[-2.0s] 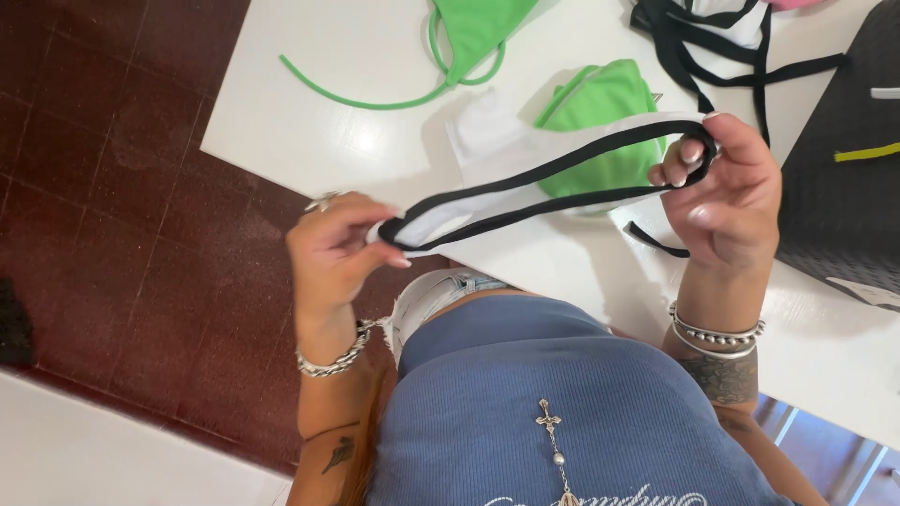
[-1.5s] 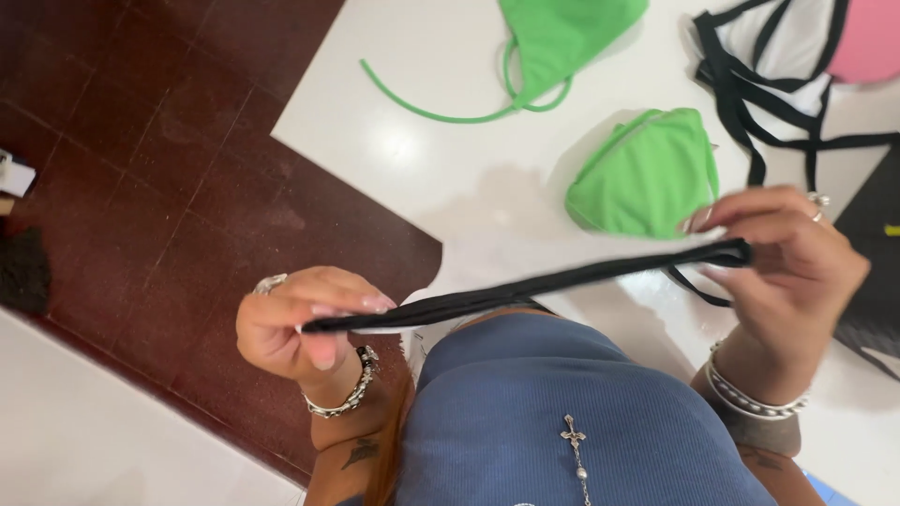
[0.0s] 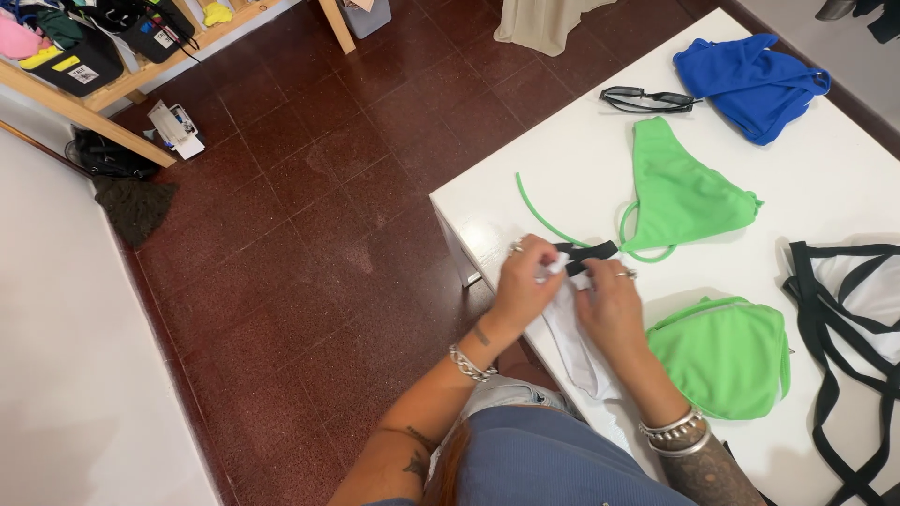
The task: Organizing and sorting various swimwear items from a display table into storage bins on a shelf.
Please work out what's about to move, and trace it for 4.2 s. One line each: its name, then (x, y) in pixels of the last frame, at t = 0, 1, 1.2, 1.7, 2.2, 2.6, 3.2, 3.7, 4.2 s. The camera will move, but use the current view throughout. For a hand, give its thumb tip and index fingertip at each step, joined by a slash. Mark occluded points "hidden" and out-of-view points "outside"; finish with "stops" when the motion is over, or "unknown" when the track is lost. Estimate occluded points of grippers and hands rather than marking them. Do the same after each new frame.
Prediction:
white bikini bottom with black waistband: (571, 316) (602, 288) (585, 281) (577, 280) (585, 274) (575, 280) (582, 289) stops
left hand: (559, 265)/(553, 262) (592, 294)/(591, 292) (576, 272)/(583, 269) (573, 270)/(572, 260) (574, 266)/(575, 257) stops
right hand: (587, 288)/(587, 263) (616, 362)/(589, 347) (602, 291)/(586, 274) (586, 288)/(591, 259) (566, 298)/(576, 262) (575, 305)/(600, 259) (759, 137)/(773, 61) (733, 132)/(739, 86) (741, 149)/(763, 99)

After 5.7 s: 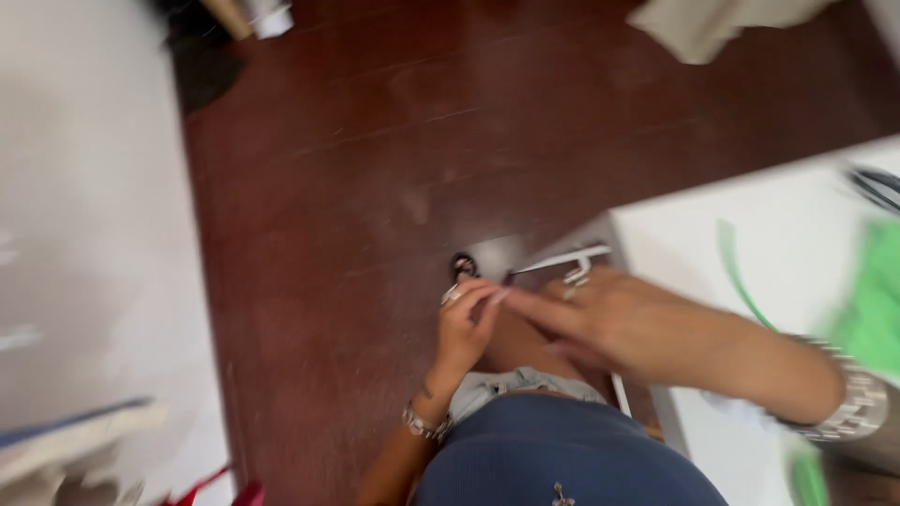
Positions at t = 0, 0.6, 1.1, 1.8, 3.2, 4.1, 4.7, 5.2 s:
light pink bikini top: outside outside outside outside outside (770, 16) outside outside
left hand: (493, 298)/(503, 288) (365, 395)/(358, 395) (353, 277)/(354, 275) (408, 409)/(416, 404) outside (893, 22)/outside outside outside
right hand: (552, 350)/(503, 297) (446, 422)/(444, 360) (433, 448)/(439, 416) (396, 465)/(388, 452) outside outside outside outside

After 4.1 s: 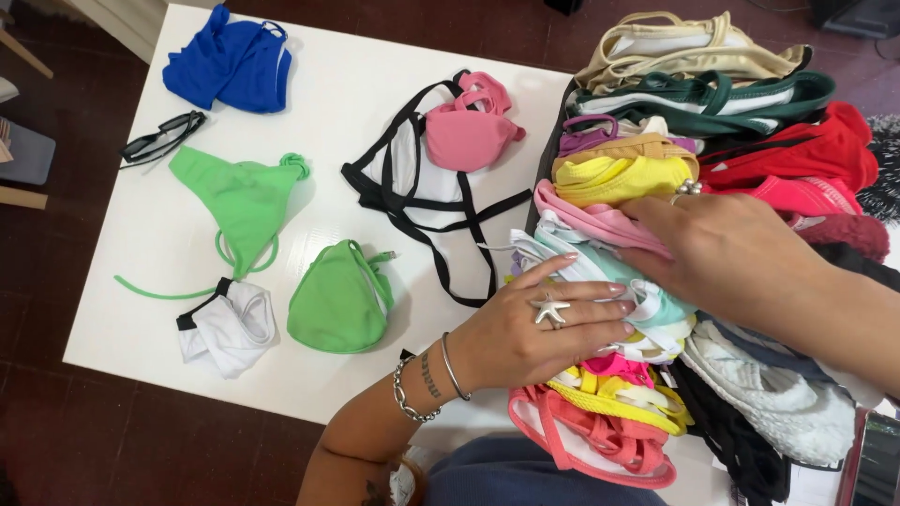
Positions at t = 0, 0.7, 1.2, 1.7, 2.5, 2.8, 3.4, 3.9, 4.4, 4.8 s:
light pink bikini top: (598, 219) (665, 225) (794, 120) (581, 15) (245, 246) (119, 289) outside outside outside outside
left hand: (598, 339)/(627, 330) (554, 261)/(578, 220) (547, 212)/(612, 227) (272, 307)/(408, 143) (164, 469)/(144, 414) outside/(5, 460) outside outside outside outside
right hand: (630, 257)/(633, 216) (718, 242)/(664, 224) (866, 149)/(847, 116) outside/(692, 18) (220, 347)/(172, 317) outside outside outside outside outside

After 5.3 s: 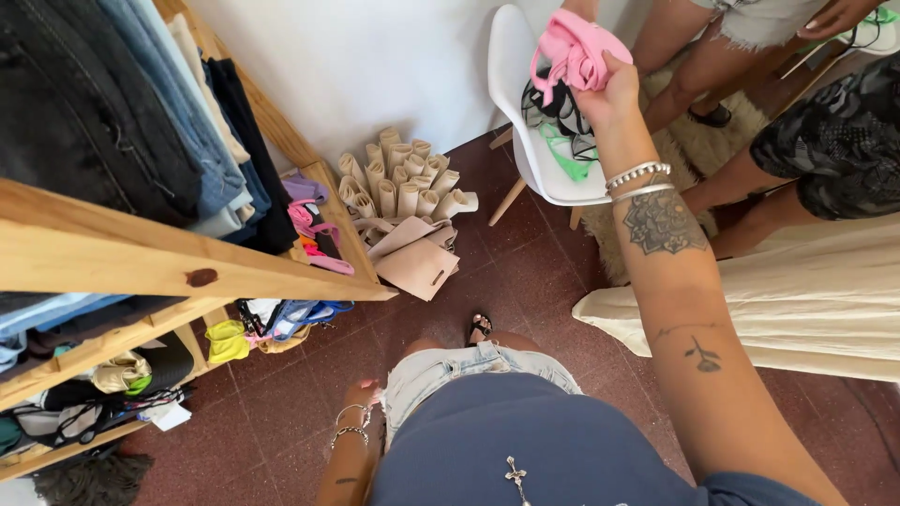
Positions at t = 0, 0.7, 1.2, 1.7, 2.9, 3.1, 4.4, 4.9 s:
light pink bikini top: (579, 52) (564, 121) (564, 121) hidden hidden hidden hidden hidden
left hand: (382, 379)/(378, 380) (394, 385)/(393, 381) outside outside outside outside outside unknown
right hand: (603, 53)/(592, 47) outside outside outside outside outside outside unknown

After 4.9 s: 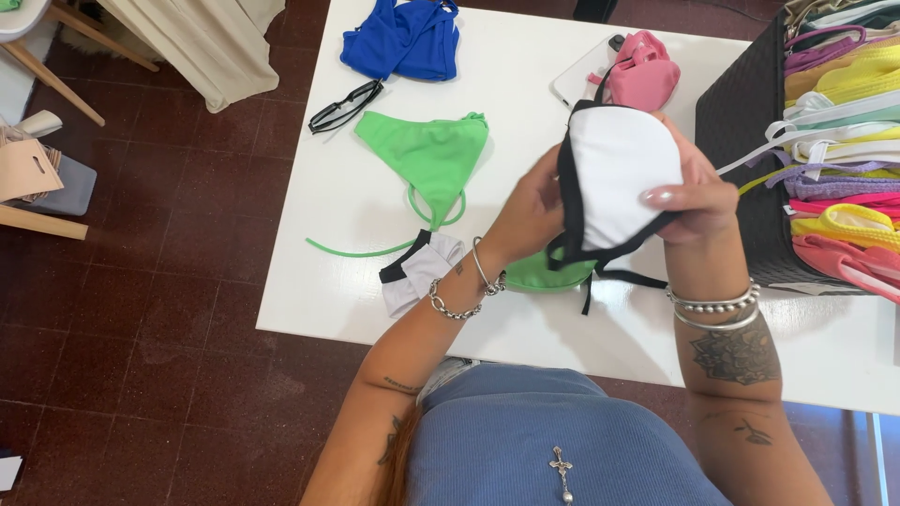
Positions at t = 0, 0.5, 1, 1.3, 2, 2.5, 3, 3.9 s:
white bikini top with black trim and straps: (619, 180) (564, 179) (613, 135) (581, 180) (578, 220) (552, 245) (493, 279) (516, 380)
left hand: (588, 198)/(589, 142) (531, 164)/(548, 159) (558, 227)/(566, 204) (530, 204)/(543, 165) (554, 201)/(558, 188) (499, 248)/(528, 196) (488, 288)/(488, 244) (505, 401)/(502, 387)
right hand: (657, 194)/(629, 128) (571, 183)/(603, 133) (627, 137)/(659, 97) (590, 177)/(614, 130) (606, 163)/(611, 158) (612, 196)/(603, 199) (589, 393)/(515, 349) (533, 380)/(493, 354)

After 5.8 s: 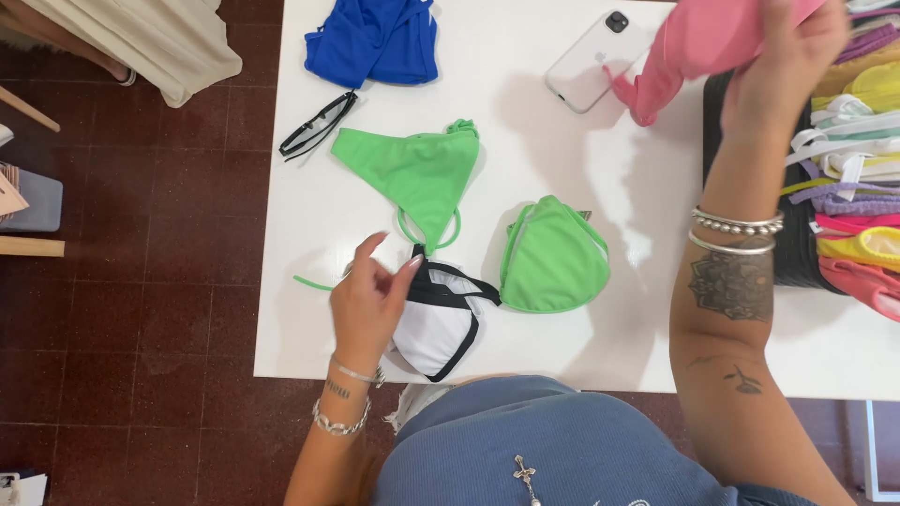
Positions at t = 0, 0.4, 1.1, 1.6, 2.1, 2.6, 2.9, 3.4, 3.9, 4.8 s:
coral pink ribbed bikini top with white lining: hidden hidden (549, 232) (558, 226) (622, 179) (578, 216) (588, 255) (585, 299) (577, 321) (588, 326)
left hand: (413, 267)/(386, 240) (553, 237)/(535, 176) (475, 204)/(475, 202) (540, 188)/(545, 186) (461, 169)/(447, 157) (390, 180)/(404, 176) (385, 206)/(393, 220) (491, 232)/(508, 208) (564, 256)/(596, 245) (599, 337)/(597, 228)

